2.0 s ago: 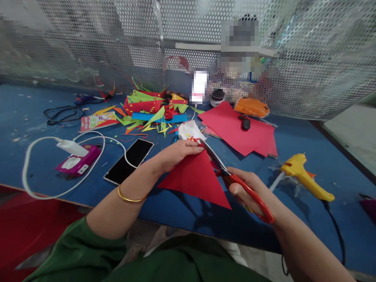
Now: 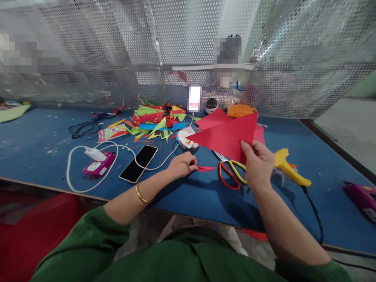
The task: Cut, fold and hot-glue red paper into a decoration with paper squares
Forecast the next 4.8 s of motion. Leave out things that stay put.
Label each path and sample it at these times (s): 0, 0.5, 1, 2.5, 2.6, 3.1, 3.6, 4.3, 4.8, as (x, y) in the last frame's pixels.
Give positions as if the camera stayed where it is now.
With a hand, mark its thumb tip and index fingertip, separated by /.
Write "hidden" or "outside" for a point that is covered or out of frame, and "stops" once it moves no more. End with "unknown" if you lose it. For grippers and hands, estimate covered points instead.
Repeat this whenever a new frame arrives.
red paper triangle: (229, 137) (228, 138) (214, 150) (196, 180) (198, 179) (201, 176) stops
left hand: (197, 169)/(195, 168) (162, 124)/(160, 125) (205, 151)/(197, 154) (184, 180)/(182, 184) (185, 178)/(183, 181) (191, 173)/(189, 176) (190, 173)/(188, 176) (191, 172)/(188, 176) (195, 174)/(202, 175)
right hand: (243, 141)/(242, 143) (240, 142)/(238, 144) (223, 148)/(228, 157) (209, 185)/(208, 190) (208, 184)/(208, 190) (211, 177)/(214, 183) (211, 175)/(217, 182) stops

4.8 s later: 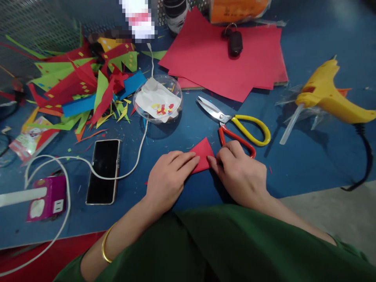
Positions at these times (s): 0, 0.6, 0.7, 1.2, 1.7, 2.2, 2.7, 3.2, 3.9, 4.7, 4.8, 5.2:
red paper triangle: (199, 157) (197, 159) (197, 159) (193, 164) (185, 166) (201, 124) (193, 133) (194, 126) (188, 121) (187, 119) (183, 115) (165, 127)
left hand: (188, 165)/(197, 158) (205, 190)/(205, 165) (206, 190)/(205, 165) (194, 196)/(193, 172) (152, 197)/(147, 177) (198, 148)/(196, 144) (165, 131)/(165, 129) (179, 137)/(183, 141) (171, 133)/(169, 146) (176, 138)/(177, 152) (166, 132)/(171, 148) (160, 128)/(156, 125)
right hand: (210, 155)/(222, 160) (222, 157)/(225, 156) (227, 168)/(222, 156) (213, 189)/(204, 172) (209, 170)/(206, 169) (205, 153)/(206, 147) (215, 117)/(223, 117) (195, 131)/(202, 125) (217, 113)/(222, 115) (225, 111)/(231, 115) (232, 107)/(238, 110) (203, 125)/(203, 128)

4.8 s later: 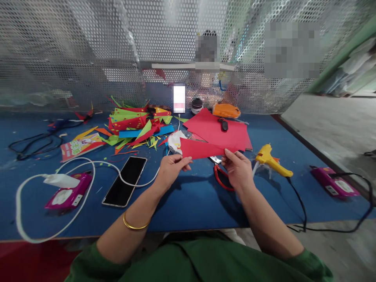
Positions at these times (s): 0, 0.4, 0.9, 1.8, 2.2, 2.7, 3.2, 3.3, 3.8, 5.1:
scissors with red and yellow handles: (220, 167) (220, 167) (220, 165) (202, 155) (204, 155) (212, 154) (206, 164) stops
red paper triangle: (201, 150) (189, 154) (181, 150) (183, 151) (184, 151) (162, 143) (167, 145) (170, 146) stops
left hand: (191, 156)/(190, 166) (187, 153)/(183, 153) (182, 152)/(178, 150) (184, 152)/(181, 154) (190, 157)/(186, 159) (169, 146)/(167, 148) (173, 147)/(173, 150) (176, 148)/(176, 151) (179, 151)/(179, 152) (181, 151)/(181, 152)
right hand: (223, 150)/(226, 154) (210, 156)/(208, 160) (229, 176)/(225, 167) (197, 165)/(202, 150) (198, 165)/(201, 152) (206, 168)/(207, 150) (202, 176)/(201, 162) stops

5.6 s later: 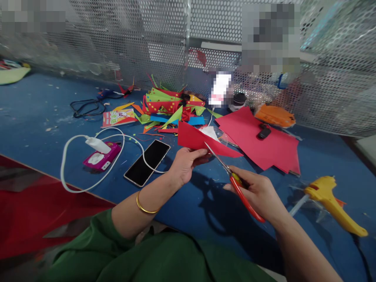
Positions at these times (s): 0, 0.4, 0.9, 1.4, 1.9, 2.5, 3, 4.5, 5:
red paper triangle: (200, 141) (202, 140) (201, 142) (204, 144) (207, 142) (201, 146) (207, 153) (210, 157) (208, 157)
left hand: (209, 149)/(208, 148) (205, 142)/(203, 145) (206, 144)/(203, 145) (209, 147)/(206, 148) (198, 135)/(195, 133) (201, 141)/(198, 138) (205, 146)/(203, 144) (207, 147)/(207, 149) (206, 140)/(205, 144)
right hand: (224, 182)/(223, 168) (227, 181)/(225, 169) (223, 184)/(225, 170) (224, 183)/(222, 172) (228, 179)/(226, 168) (223, 185)/(224, 171) (223, 185)/(225, 176) stops

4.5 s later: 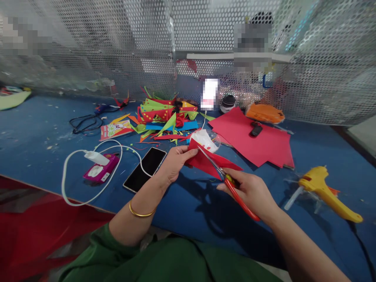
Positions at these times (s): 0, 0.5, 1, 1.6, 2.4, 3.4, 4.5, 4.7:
small red paper offcut: hidden hidden hidden hidden hidden (183, 176) (164, 164) (164, 164)
left hand: (200, 150)/(200, 152) (197, 144)/(197, 148) (197, 144)/(194, 147) (201, 147)/(197, 152) (202, 148)/(198, 151) (200, 148)/(197, 150) (198, 146)/(194, 148) (198, 146)/(194, 148)

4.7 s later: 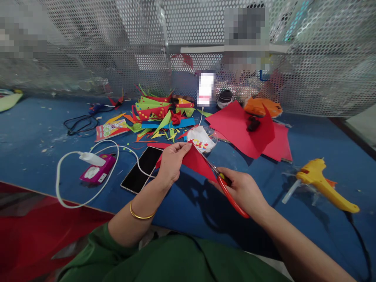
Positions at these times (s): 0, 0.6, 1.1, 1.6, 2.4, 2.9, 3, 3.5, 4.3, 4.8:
scissors with red and yellow handles: (219, 175) (220, 174) (220, 174) (229, 166) (245, 160) stops
red paper triangle: (197, 162) (199, 165) (201, 165) (202, 162) (206, 166) (232, 151) (229, 152) (224, 155) (221, 155) (219, 158)
small red paper offcut: (159, 163) (159, 163) (159, 163) (159, 163) (159, 163) (174, 154) (174, 152) hidden hidden hidden
pointed red paper offcut: (160, 146) (160, 146) (160, 146) (160, 146) (160, 146) (160, 146) (160, 146) (160, 146) (174, 149) hidden
left hand: (194, 143)/(190, 145) (196, 146)/(193, 148) (198, 148)/(195, 150) (197, 147)/(194, 148) (204, 156)/(199, 148) (173, 155)/(172, 154) (174, 155)/(171, 151) (167, 127)/(167, 130) (164, 147)/(169, 147) (170, 126)/(172, 127)
right hand: (212, 179)/(212, 176) (217, 178)/(212, 172) (222, 178)/(214, 175) (223, 168)/(223, 165) (227, 162)/(226, 160) (234, 157)/(234, 161) (232, 158)/(234, 162) (228, 161)/(229, 167) (225, 162)/(225, 167) (224, 163)/(224, 169)

